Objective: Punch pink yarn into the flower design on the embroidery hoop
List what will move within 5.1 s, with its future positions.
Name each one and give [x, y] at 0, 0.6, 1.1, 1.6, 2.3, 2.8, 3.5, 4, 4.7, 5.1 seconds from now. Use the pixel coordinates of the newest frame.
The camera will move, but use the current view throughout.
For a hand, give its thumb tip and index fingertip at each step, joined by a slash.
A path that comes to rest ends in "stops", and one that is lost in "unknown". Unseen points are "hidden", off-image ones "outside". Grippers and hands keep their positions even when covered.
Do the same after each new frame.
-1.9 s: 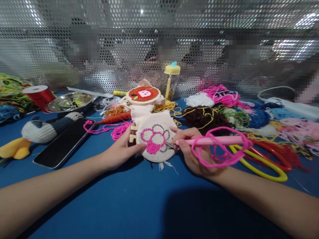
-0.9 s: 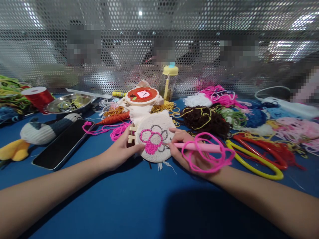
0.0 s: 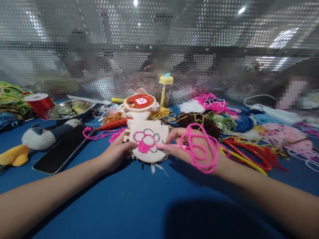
embroidery hoop with flower design on white cloth: [149, 140] [141, 129] [134, 120] [144, 129] [151, 139] stops
pink punch needle: [172, 147] [161, 132] [130, 130] [148, 150] [178, 167] [193, 160] [200, 158] [196, 158] [188, 166] [187, 168]
strand of pink yarn: [200, 148] [275, 111] [165, 172] [165, 172] [165, 172] [160, 176] [169, 175] [168, 176] [167, 181] [168, 182]
left hand: [140, 144]/[140, 130] [131, 134]/[134, 125] [126, 128]/[130, 121] [137, 136]/[133, 121] [140, 142]/[142, 134] [141, 141]/[142, 127] [141, 141]/[143, 128] [141, 141]/[142, 130] [142, 144]/[143, 127] [141, 150]/[143, 138]
right hand: [163, 146]/[168, 146] [209, 102]/[218, 119] [205, 191]/[217, 199] [168, 150]/[159, 136] [162, 154]/[156, 152] [168, 153]/[166, 152] [172, 153]/[170, 153] [171, 154]/[170, 153] [165, 153]/[165, 155] [165, 154]/[164, 157]

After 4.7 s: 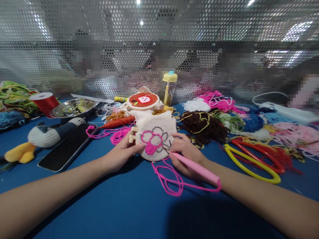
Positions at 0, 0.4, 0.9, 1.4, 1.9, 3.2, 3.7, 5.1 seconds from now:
embroidery hoop with flower design on white cloth: [156, 138] [156, 139] [157, 139] [141, 123] [143, 124] [144, 125] [157, 138] [152, 138]
pink punch needle: [194, 167] [193, 169] [183, 166] [156, 137] [153, 140] [167, 145] [181, 169] [195, 162]
strand of pink yarn: [172, 182] [173, 183] [174, 180] [160, 160] [158, 167] hidden [186, 185] [197, 184]
left hand: [145, 143]/[147, 126] [145, 149]/[146, 137] [148, 154]/[151, 141] [134, 130]/[138, 122] [135, 132]/[140, 125] [137, 134]/[140, 129] [147, 149]/[148, 134] [142, 145]/[141, 126]
right hand: [169, 153]/[169, 155] [170, 154]/[168, 157] [167, 150]/[163, 148] [165, 173]/[153, 159] [168, 162]/[160, 160] unknown

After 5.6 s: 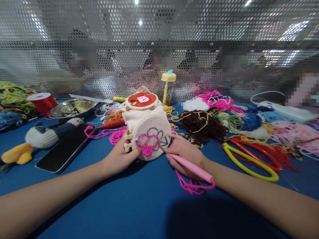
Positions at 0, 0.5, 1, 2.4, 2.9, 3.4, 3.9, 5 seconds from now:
pink punch needle: [189, 166] [184, 161] [191, 155] [199, 154] [202, 160] [204, 158] [196, 159] [188, 152]
strand of pink yarn: [193, 185] [193, 177] [201, 176] [205, 175] [208, 180] [209, 178] [205, 180] [203, 174]
left hand: [142, 147]/[145, 133] [143, 158]/[147, 139] [140, 140]/[138, 147] [141, 141]/[134, 150] stops
right hand: [165, 156]/[163, 156] [168, 153]/[162, 151] [169, 151]/[169, 151] [173, 150]/[175, 153] [174, 152]/[175, 154] [176, 150]/[176, 155] [168, 153]/[175, 160] [168, 147]/[163, 144]

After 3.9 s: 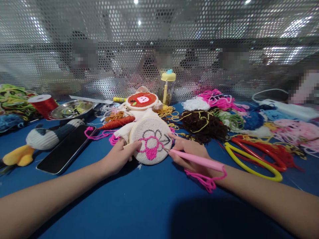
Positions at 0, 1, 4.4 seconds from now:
embroidery hoop with flower design on white cloth: [152, 141] hidden [150, 166]
pink punch needle: [196, 159] [189, 153] hidden
right hand: [169, 153]/[176, 161] [168, 147]/[163, 145] unknown

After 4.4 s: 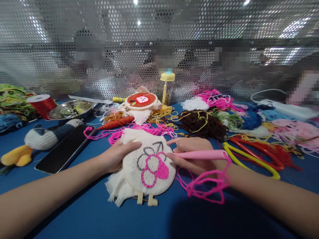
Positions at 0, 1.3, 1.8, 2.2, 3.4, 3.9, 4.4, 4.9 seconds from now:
embroidery hoop with flower design on white cloth: [149, 166] [150, 166] [149, 164] [148, 161] [150, 162] [149, 155] [153, 151] [156, 153]
pink punch needle: hidden [208, 132] [198, 144] [185, 152] [210, 135] [192, 151] [188, 156] [198, 147]
strand of pink yarn: hidden [220, 159] [214, 164] [200, 171] [224, 159] [201, 172] [201, 187] [203, 178]
left hand: [143, 145]/[149, 139] [142, 144]/[149, 139] [143, 143]/[149, 138] [141, 140]/[147, 136] [142, 142]/[148, 137] [139, 138]/[146, 133] [144, 150]/[152, 143] [146, 153]/[151, 141]

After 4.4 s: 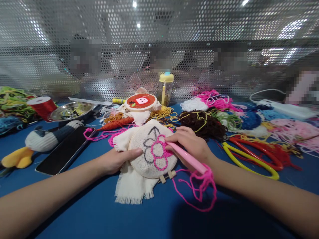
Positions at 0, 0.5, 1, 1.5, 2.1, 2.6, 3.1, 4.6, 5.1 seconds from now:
pink punch needle: [186, 156] [196, 147] [207, 132] [208, 131] [180, 155] [210, 128] [195, 145] hidden [211, 125]
strand of pink yarn: [199, 187] [202, 177] [221, 162] [223, 157] [188, 182] [226, 151] [206, 167] hidden [230, 146]
left hand: [143, 150]/[151, 144] [145, 154]/[150, 142] [146, 152]/[151, 146] [146, 152]/[151, 151] [145, 153]/[151, 155] [145, 153]/[150, 152] stops
right hand: [167, 147]/[164, 143] [171, 148]/[166, 143] [177, 138]/[174, 137] [177, 140]/[175, 139] [168, 148]/[166, 147] [175, 135]/[180, 138] [169, 146]/[171, 148] unknown

